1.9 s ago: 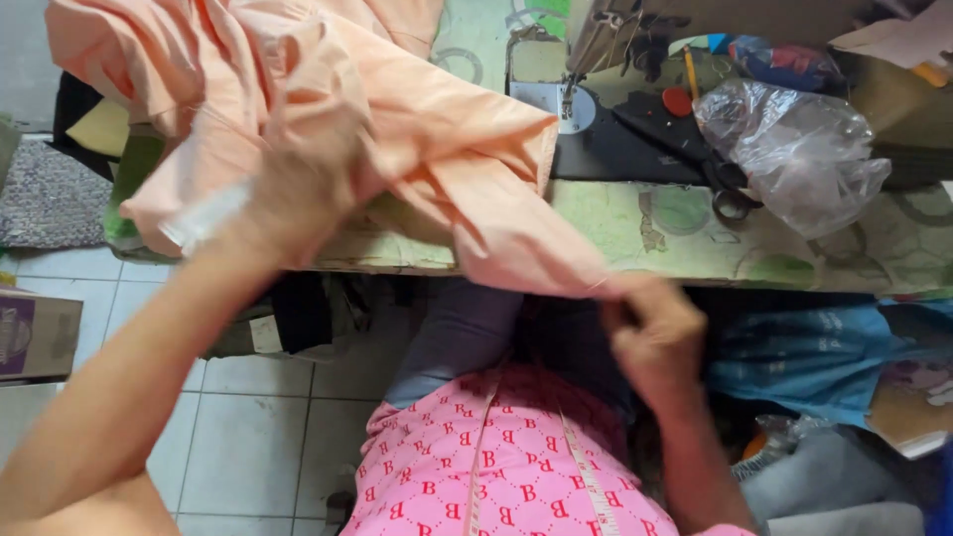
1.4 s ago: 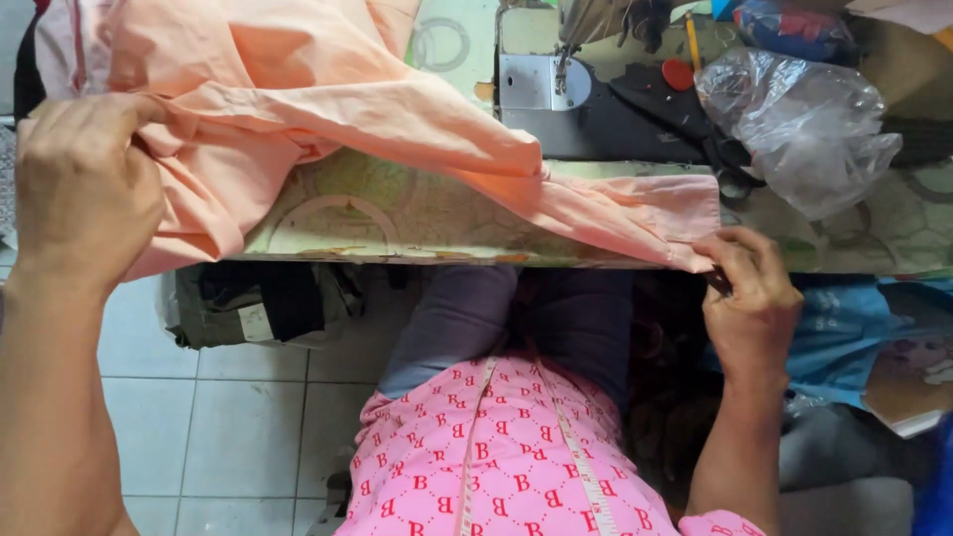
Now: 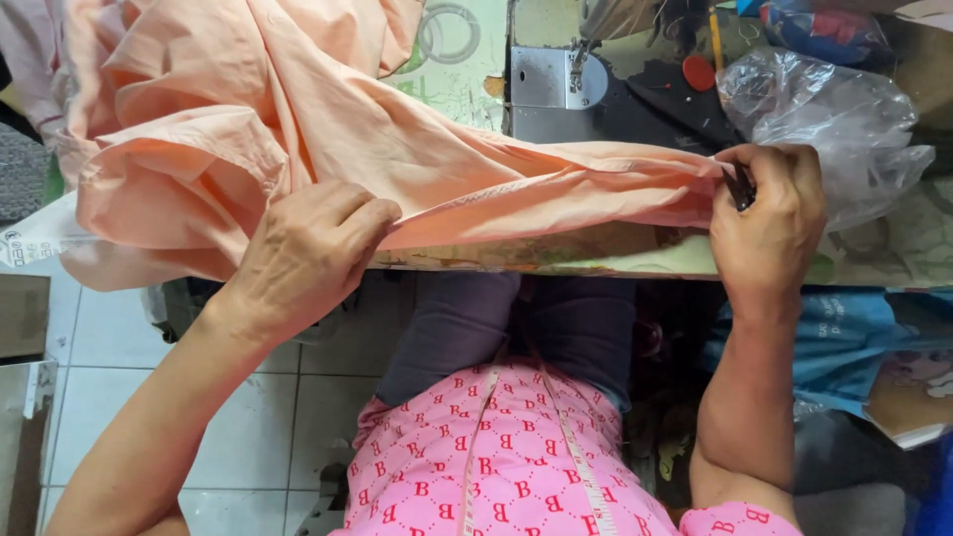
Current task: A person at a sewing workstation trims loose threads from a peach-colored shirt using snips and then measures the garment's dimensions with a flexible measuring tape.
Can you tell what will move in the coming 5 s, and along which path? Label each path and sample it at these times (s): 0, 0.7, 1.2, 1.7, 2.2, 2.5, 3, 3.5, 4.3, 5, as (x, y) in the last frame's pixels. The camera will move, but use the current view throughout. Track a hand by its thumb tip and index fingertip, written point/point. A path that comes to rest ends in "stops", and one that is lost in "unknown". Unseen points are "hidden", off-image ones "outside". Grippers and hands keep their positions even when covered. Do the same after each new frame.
peach shirt: (305, 134) (296, 121) (290, 117) (300, 114) (298, 115) (294, 106) (277, 114) (268, 115) (275, 123) (267, 120)
small black thread snips: (740, 186) (606, 179) (635, 198) (599, 196) (611, 182) (619, 169) (633, 154) (633, 159) (639, 169) (621, 170)
left hand: (382, 209)/(381, 221) (338, 220)/(359, 224) (535, 198)/(500, 199) (540, 165)/(533, 174) (539, 139)/(526, 156) (535, 126)/(531, 132) (522, 127)/(533, 121) (522, 127)/(533, 122) (537, 145)/(522, 152) (509, 154)/(511, 152)
right hand: (728, 172)/(723, 163) (593, 169)/(588, 144) (594, 177)/(601, 178) (569, 170)/(570, 158) (579, 155)/(575, 153) (575, 143)/(573, 140) (584, 139)/(581, 146) (579, 147)/(574, 153) (581, 158)/(577, 157) (566, 160)/(564, 157)

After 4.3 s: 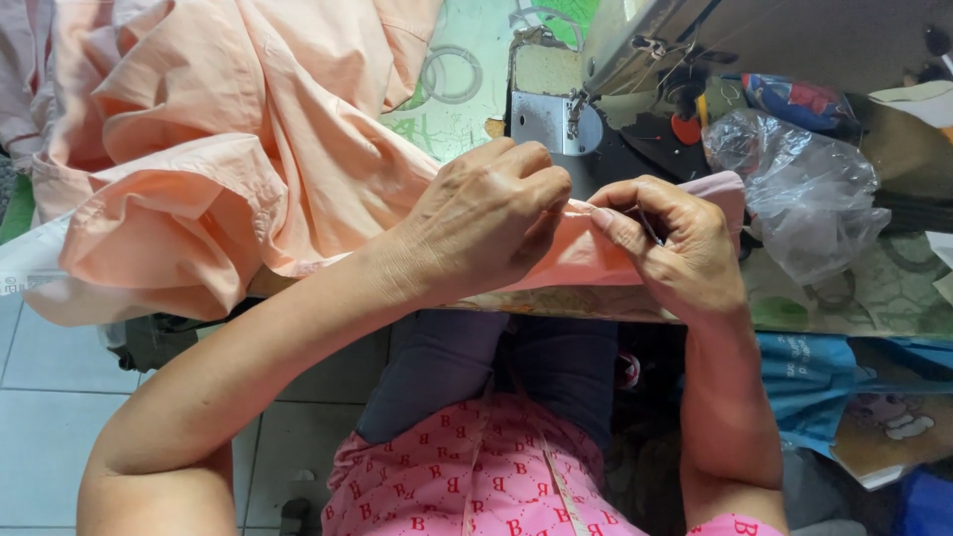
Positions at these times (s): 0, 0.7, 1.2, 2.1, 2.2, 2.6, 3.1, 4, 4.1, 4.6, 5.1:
peach shirt: (290, 164) (284, 162) (284, 150) (282, 152) (284, 152) (287, 150) (285, 154) (278, 163) stops
small black thread snips: (651, 228) (637, 230) (570, 250) (617, 251) (619, 244) (678, 254) (675, 268) (571, 265) (572, 262) (588, 246) (591, 243)
left hand: (556, 201)/(541, 206) (526, 207)/(532, 207) (512, 217)/(519, 212) (515, 217)/(523, 217) (515, 219)/(519, 217) (535, 216)/(520, 212) (520, 241)/(516, 227) (523, 232)/(520, 224) (508, 220)/(516, 211) (516, 190)/(501, 187) (504, 206)/(517, 192)
right hand: (594, 213)/(589, 211) (582, 216)/(581, 213) (560, 226)/(555, 212) (574, 225)/(574, 221) (585, 227)/(585, 215) (622, 229)/(630, 223) (617, 242)/(626, 238) (536, 232)/(534, 218) (539, 225)/(535, 216) (544, 214)/(543, 211) (543, 219)/(540, 218)

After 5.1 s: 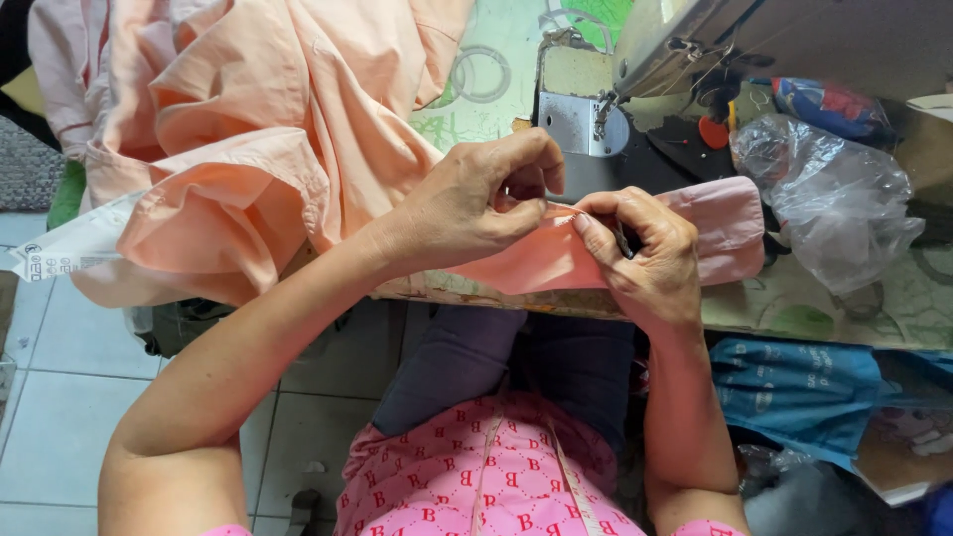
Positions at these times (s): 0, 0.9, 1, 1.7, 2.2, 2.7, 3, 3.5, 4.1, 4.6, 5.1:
peach shirt: (320, 149) (321, 147) (322, 147) (326, 158) (331, 156) (332, 157) (329, 156) (323, 163) (326, 156) (341, 150) (337, 153)
small black thread snips: (625, 240) (634, 244) (634, 246) (611, 292) (640, 272) (649, 251) (645, 246) (646, 247) (651, 257) (673, 266) (625, 265)
left hand: (541, 200)/(556, 187) (535, 210)/(532, 209) (538, 208)/(539, 203) (531, 272)/(527, 247) (535, 220)/(530, 218) (529, 206)/(540, 195) (523, 202)/(540, 197) (552, 230)/(539, 236) (556, 229)/(543, 232) (549, 220)/(540, 242) (550, 215)/(541, 238)
right hand: (577, 215)/(574, 214) (583, 221)/(581, 217) (583, 223)/(580, 218) (582, 253)/(582, 252) (598, 240)/(595, 236) (604, 228)/(606, 226) (595, 224)/(592, 220) (597, 224)/(595, 225) (597, 239)/(599, 236) (622, 240)/(625, 237) (609, 233)/(604, 228)

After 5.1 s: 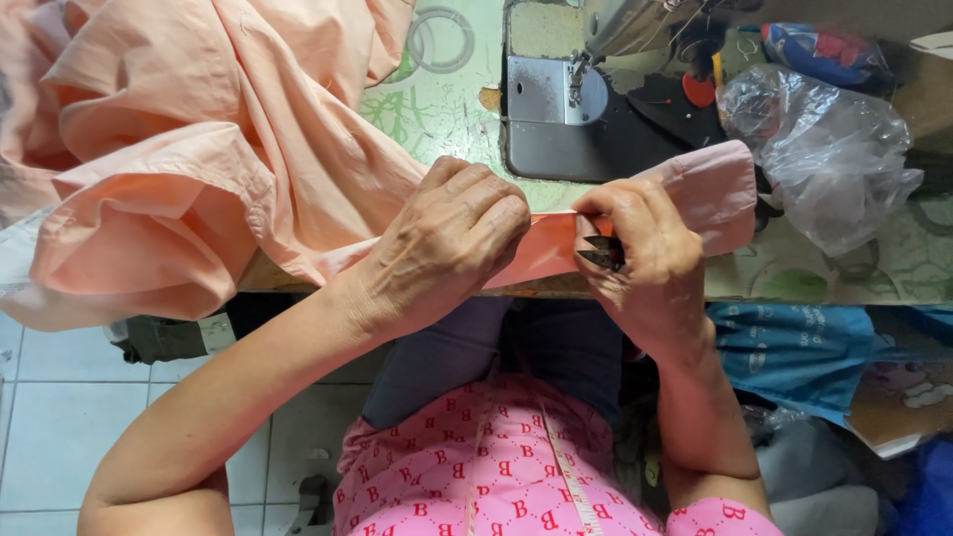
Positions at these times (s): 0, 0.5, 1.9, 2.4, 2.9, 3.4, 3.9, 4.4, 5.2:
peach shirt: (268, 149) (266, 162) (283, 163) (290, 167) (297, 169) (315, 158) (282, 166) (299, 165) (285, 170)
small black thread snips: (603, 250) (618, 257) (647, 299) (633, 324) (641, 323) (713, 284) (664, 251) (649, 271) (616, 312)
left hand: (517, 204)/(509, 229) (512, 244)/(509, 245) (532, 260)/(538, 251) (556, 281)/(548, 275) (544, 297)/(539, 284) (547, 283)/(543, 272) (509, 261)/(516, 263) stops
right hand: (585, 217)/(579, 211) (584, 233)/(579, 224) (626, 251)/(618, 249) (624, 270)/(612, 269) (634, 268)/(626, 266) (690, 234)/(714, 217) (633, 215)/(639, 203) (651, 485)/(640, 474) (549, 281)/(545, 275)

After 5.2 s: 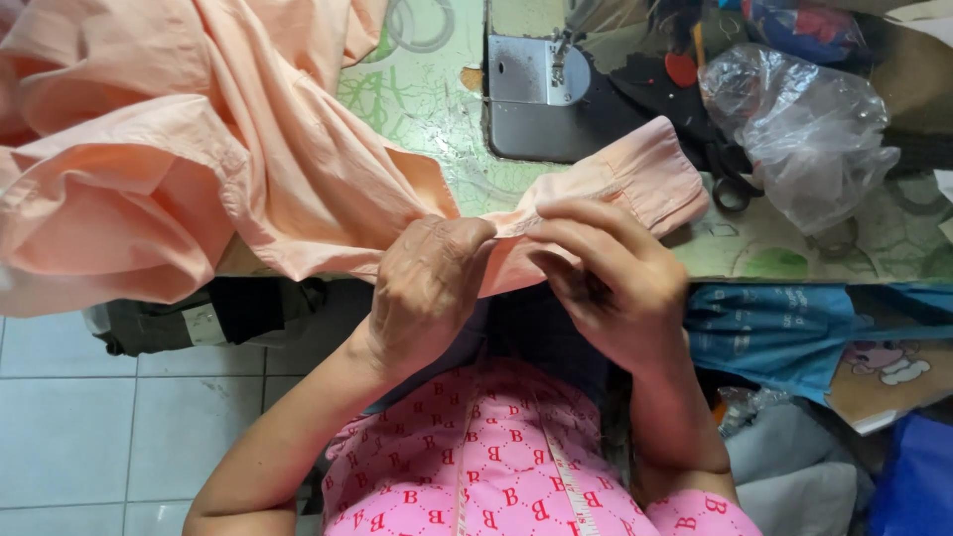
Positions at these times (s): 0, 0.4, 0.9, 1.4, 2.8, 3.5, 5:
small black thread snips: (596, 283) (562, 247) (569, 248) (568, 263) (594, 243) (601, 220) (551, 290)
left hand: (491, 240)/(495, 232) (481, 238)/(485, 212) (490, 232)/(486, 230) (483, 229)/(479, 238) (483, 200)/(472, 209) (477, 196)/(480, 189) (492, 270)/(476, 250)
right hand: (529, 254)/(524, 248) (509, 224)/(503, 218) (517, 225)/(512, 222) (520, 234)/(522, 236) (549, 213)/(548, 215) (550, 204)/(551, 215) (529, 245)/(528, 230)

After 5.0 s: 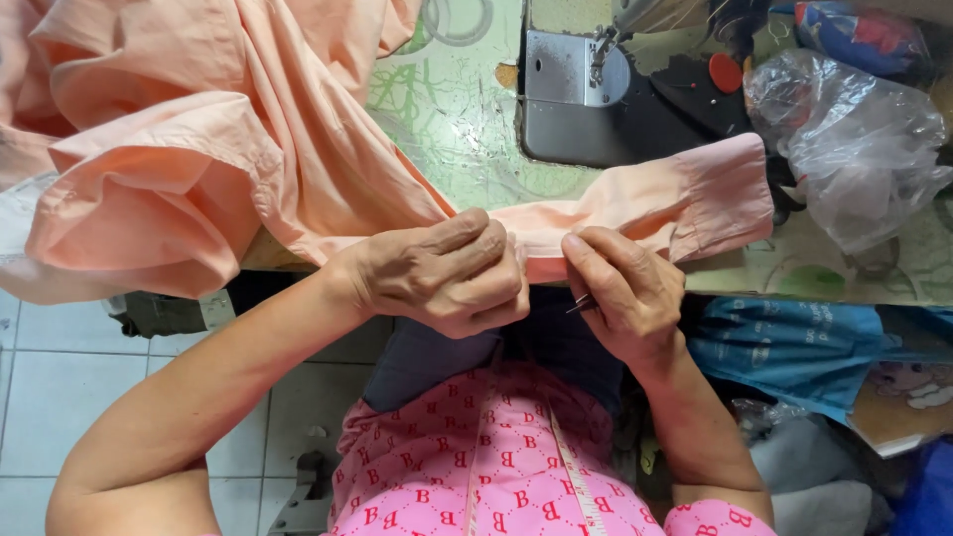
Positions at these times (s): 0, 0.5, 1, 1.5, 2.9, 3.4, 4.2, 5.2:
peach shirt: (283, 134) (275, 135) (271, 131) (286, 130) (263, 165) (289, 163) (314, 150) (288, 156)
small black thread snips: (582, 304) (587, 295) (594, 280) (676, 202) (736, 200) (736, 214) (785, 212) (807, 183)
left hand: (527, 284)/(510, 261) (526, 252)/(522, 234) (526, 240)/(513, 227) (253, 211)/(247, 172) (182, 153)/(192, 148) (246, 61)/(242, 67) (288, 88)/(278, 95) (216, 112)/(197, 94)
right hand: (562, 255)/(561, 240) (564, 248)/(563, 235) (567, 235)/(563, 225) (644, 169)/(633, 170) (717, 166)/(706, 159) (714, 182)/(703, 177) (752, 175)/(744, 170) (744, 168)/(744, 159)

